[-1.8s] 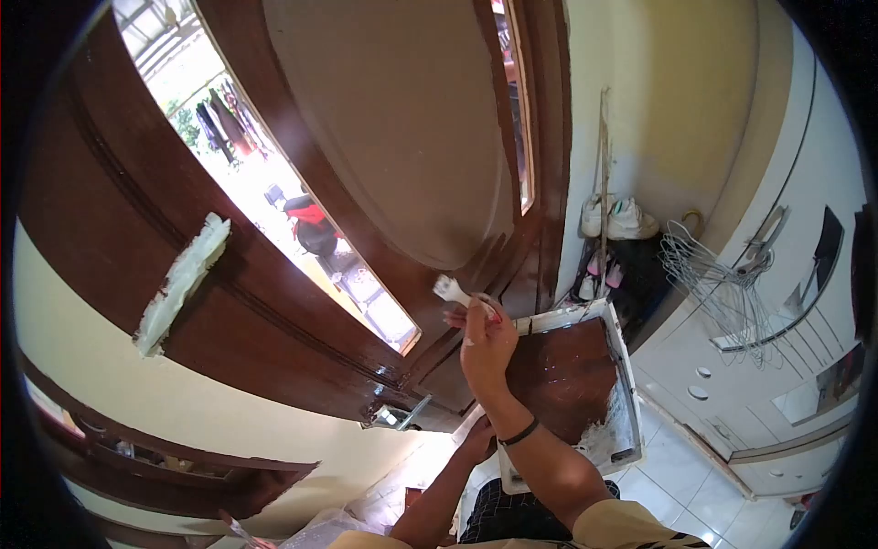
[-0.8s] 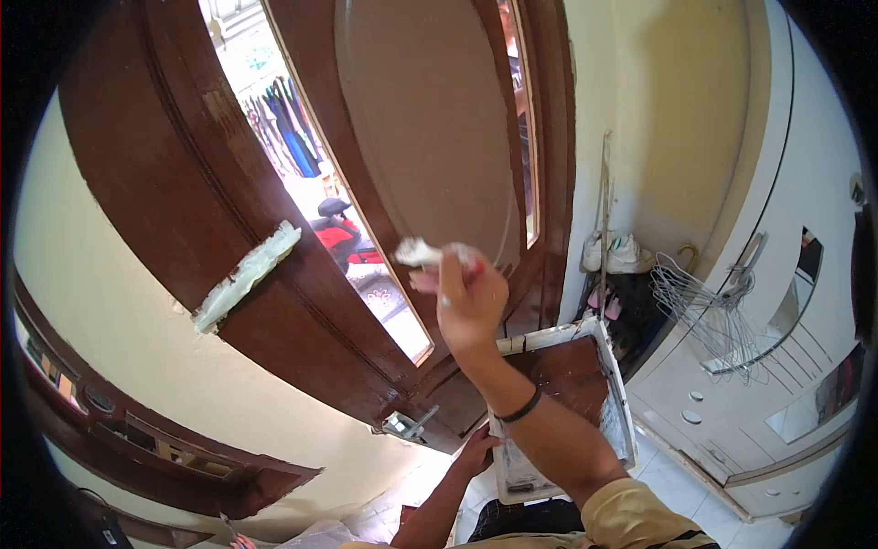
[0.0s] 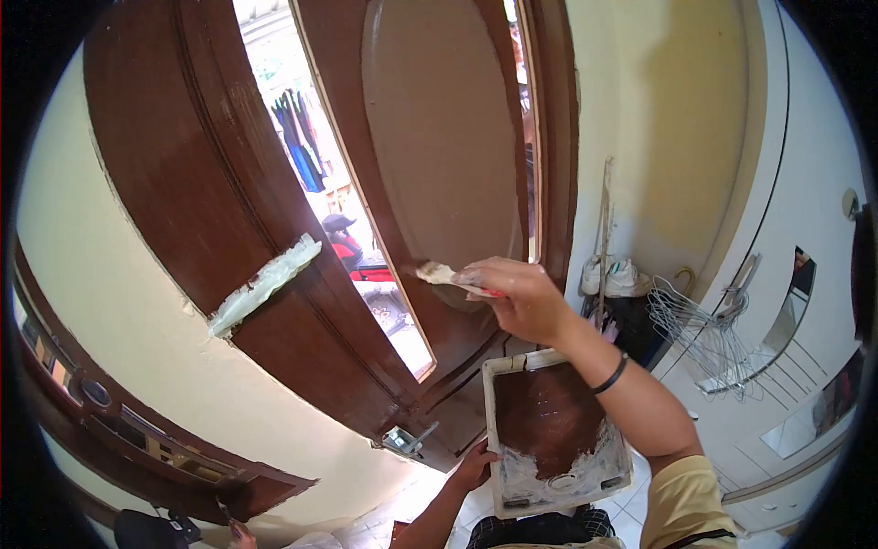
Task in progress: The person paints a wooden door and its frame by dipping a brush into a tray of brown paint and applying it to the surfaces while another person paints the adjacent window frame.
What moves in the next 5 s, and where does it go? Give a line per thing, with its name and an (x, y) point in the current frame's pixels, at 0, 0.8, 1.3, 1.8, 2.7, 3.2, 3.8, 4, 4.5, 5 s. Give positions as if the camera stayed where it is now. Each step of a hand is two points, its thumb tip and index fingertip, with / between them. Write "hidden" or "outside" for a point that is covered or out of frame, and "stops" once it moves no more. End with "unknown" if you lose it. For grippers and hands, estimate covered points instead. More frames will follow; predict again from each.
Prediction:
white paintbrush with red tip: (456, 279) (382, 43) outside outside outside (566, 316) (527, 333) (506, 334) (525, 328) (488, 369)
white rectangular paint tray: (554, 430) (558, 418) (562, 414) (563, 410) (560, 409) (562, 423) (565, 427) (567, 428) stops
left hand: (500, 458)/(504, 439) (505, 450)/(507, 432) (509, 447)/(510, 428) (511, 446)/(513, 426) (507, 446)/(508, 426) (511, 454)/(514, 432) (515, 459)/(517, 441) (516, 462)/(519, 440) (519, 458)/(522, 439) (528, 455)/(528, 443)
right hand: (490, 282)/(462, 276) (441, 60)/(396, 36) outside (444, 1)/outside outside (581, 314)/(573, 312) (533, 334)/(528, 332) (506, 343)/(506, 338) (533, 332)/(529, 327) (501, 381)/(498, 371)

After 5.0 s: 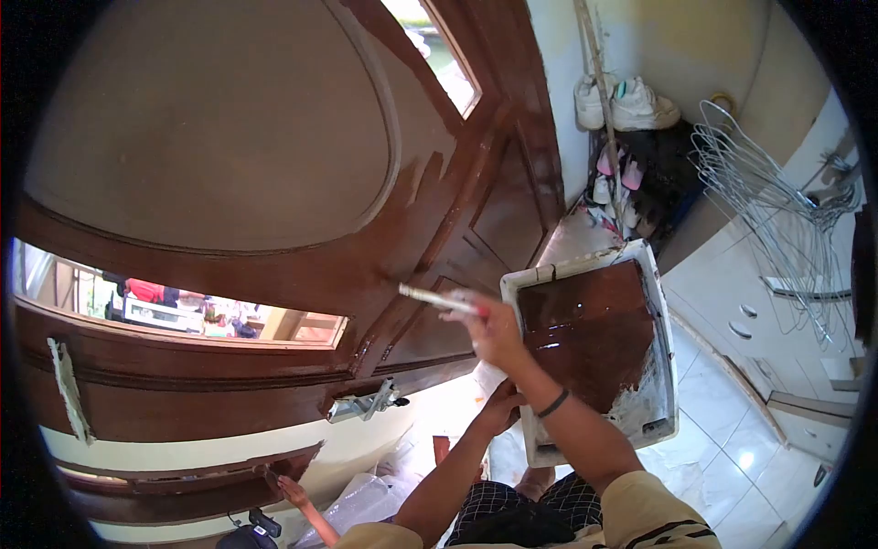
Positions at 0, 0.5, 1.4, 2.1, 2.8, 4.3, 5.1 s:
white paintbrush with red tip: (434, 299) (448, 262) (513, 158) (520, 143) (474, 88) (588, 298) (611, 241)
white rectangular paint tray: (591, 350) (599, 335) (599, 329) (600, 333) (601, 335) (579, 317) (570, 315)
left hand: (528, 399)/(531, 374) (542, 390)/(541, 367) (554, 383)/(551, 357) (558, 388)/(553, 363) (552, 390)/(547, 363) (541, 377)/(533, 351) (532, 375)/(520, 345)
right hand: (458, 314)/(450, 298) (467, 281)/(463, 257) (526, 168)/(520, 154) (531, 161)/(526, 142) (512, 102)/(484, 87) (615, 306)/(597, 295) (636, 236)/(621, 234)

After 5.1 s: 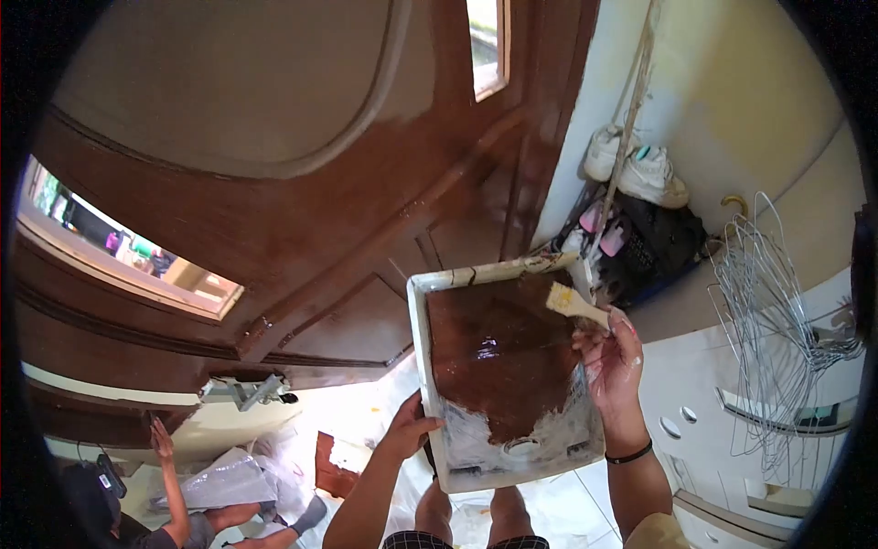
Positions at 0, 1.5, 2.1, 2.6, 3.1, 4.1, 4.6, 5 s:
white paintbrush with red tip: (587, 310) outside outside (524, 156) outside (405, 191) (462, 103) (524, 188)
white rectangular paint tray: (506, 371) (502, 393) (506, 393) (492, 394) (491, 399) (476, 402) (486, 412) (496, 396)
left hand: (443, 423)/(439, 385) (427, 444)/(430, 406) (429, 448)/(432, 409) (420, 450)/(422, 411) (424, 450)/(426, 413) (409, 450)/(413, 419) (424, 453)/(425, 422) (434, 442)/(436, 411)
right hand: (619, 315)/(601, 305) outside outside (548, 151)/(535, 154) outside (428, 223)/(423, 198) (485, 145)/(479, 113) (537, 201)/(531, 189)

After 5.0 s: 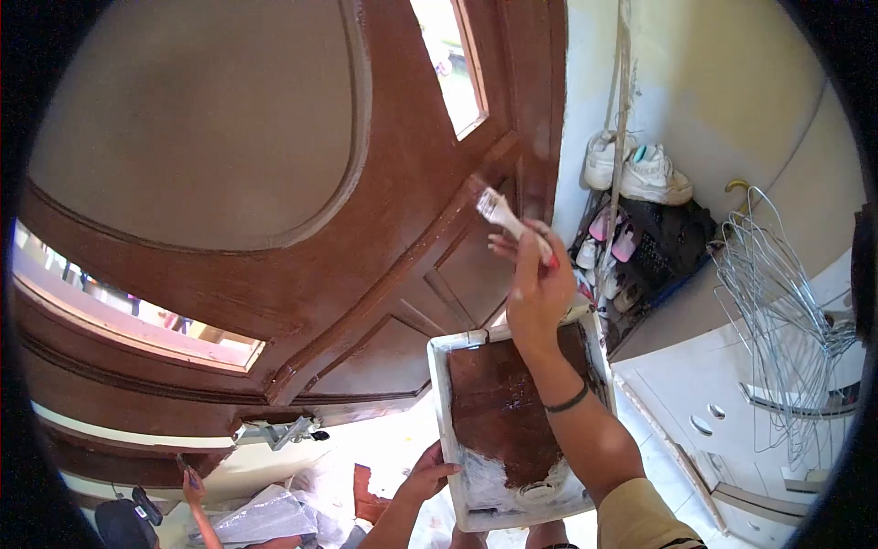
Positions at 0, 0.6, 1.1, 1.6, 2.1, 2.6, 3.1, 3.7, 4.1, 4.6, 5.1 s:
white paintbrush with red tip: (513, 224) (481, 198) (432, 249) (424, 274) (422, 277) (463, 186) (495, 246) (489, 219) (459, 248) (496, 238) (467, 169)
white rectangular paint tray: (517, 419) (522, 414) (520, 424) (517, 432) (524, 424) (526, 427) (528, 429) (528, 426) (528, 434) (533, 430) (533, 427)
right hand: (527, 235)/(521, 223) (489, 221)/(491, 202) (446, 272)/(448, 246) (432, 303)/(438, 280) (449, 292)/(437, 272) (497, 192)/(482, 177) (514, 248)/(503, 242) (521, 224)/(503, 219) (463, 277)/(470, 251) (515, 240)/(505, 234) (512, 180)/(484, 174)

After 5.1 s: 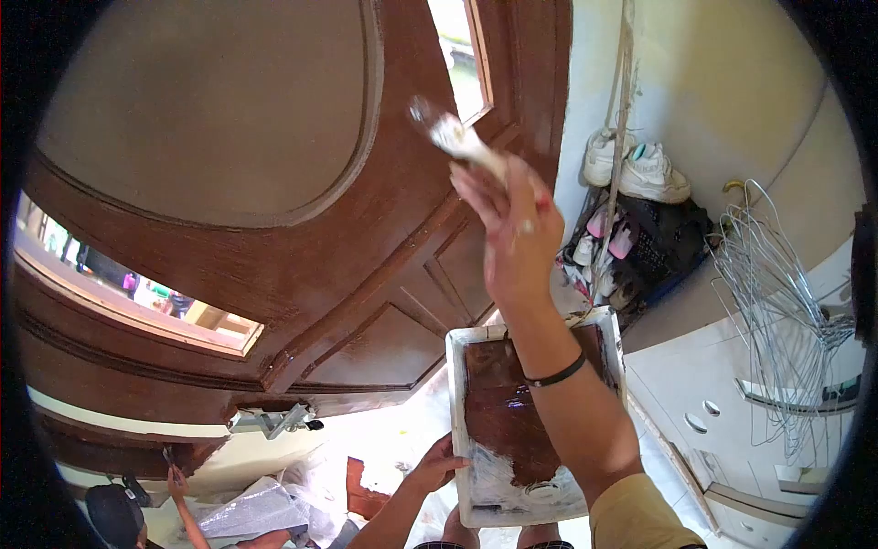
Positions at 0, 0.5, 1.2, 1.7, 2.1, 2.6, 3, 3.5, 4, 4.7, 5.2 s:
white paintbrush with red tip: (477, 152) (470, 127) (459, 177) (470, 264) (442, 146) (510, 268) (695, 355) (563, 315) (483, 238) (458, 259) (431, 311)
white rectangular paint tray: (532, 419) (528, 422) (524, 432) (523, 429) (521, 432) (520, 432) (518, 447) (382, 542) outside stops
left hand: (468, 462)/(472, 432) (466, 463)/(470, 434) (460, 470)/(465, 441) (460, 469)/(463, 438) (457, 471)/(461, 440) (455, 471)/(458, 441) (453, 523)/(450, 491) outside outside outside outside
right hand: (522, 163)/(493, 158) (512, 127)/(486, 122) (486, 171)/(470, 166) (492, 267)/(480, 261) (492, 158)/(464, 144) (533, 272)/(520, 267) (728, 368)/(702, 349) (575, 337)/(564, 313) (489, 261)/(492, 232) (486, 271)/(464, 257) (457, 319)/(436, 313)

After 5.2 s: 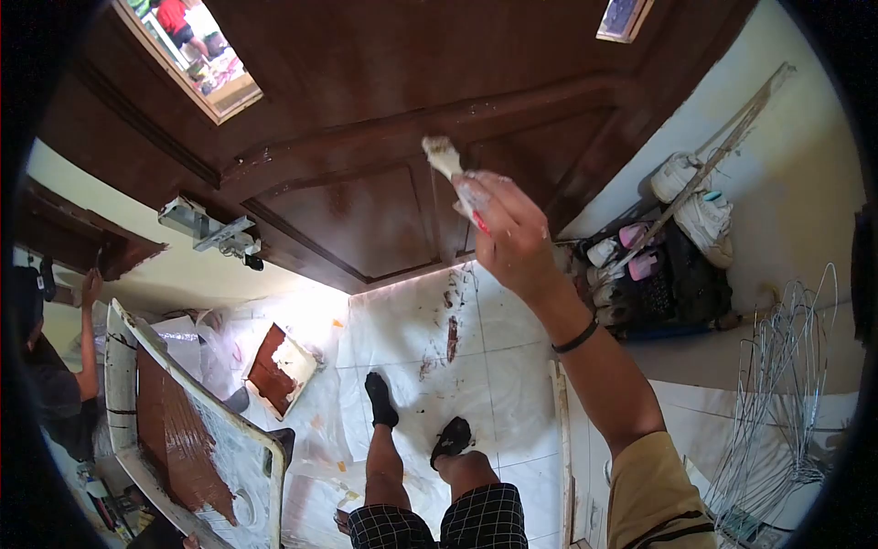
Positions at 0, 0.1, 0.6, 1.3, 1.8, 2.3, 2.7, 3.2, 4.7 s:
white paintbrush with red tip: (457, 178) (465, 166) (445, 174) (410, 196) (356, 137) (378, 47) (364, 171) (302, 205) outside
white rectangular paint tray: (193, 439) (192, 440) (189, 439) (192, 440) (195, 442) (205, 443) (208, 443) (225, 435) (144, 468)
left hand: (176, 508)/(179, 491) (176, 509)/(178, 491) (174, 509)/(177, 494) (175, 523)/(176, 509) (177, 530)/(178, 516) (180, 530)/(182, 518) (179, 530)/(181, 518) (188, 531)/(190, 519) (148, 534)/(142, 504)
right hand: (478, 207)/(464, 181) (492, 195)/(477, 170) (468, 212)/(456, 188) (440, 225)/(420, 200) (389, 177)/(361, 148) (382, 90)/(381, 51) (397, 207)/(370, 176) (326, 231)/(304, 212) outside

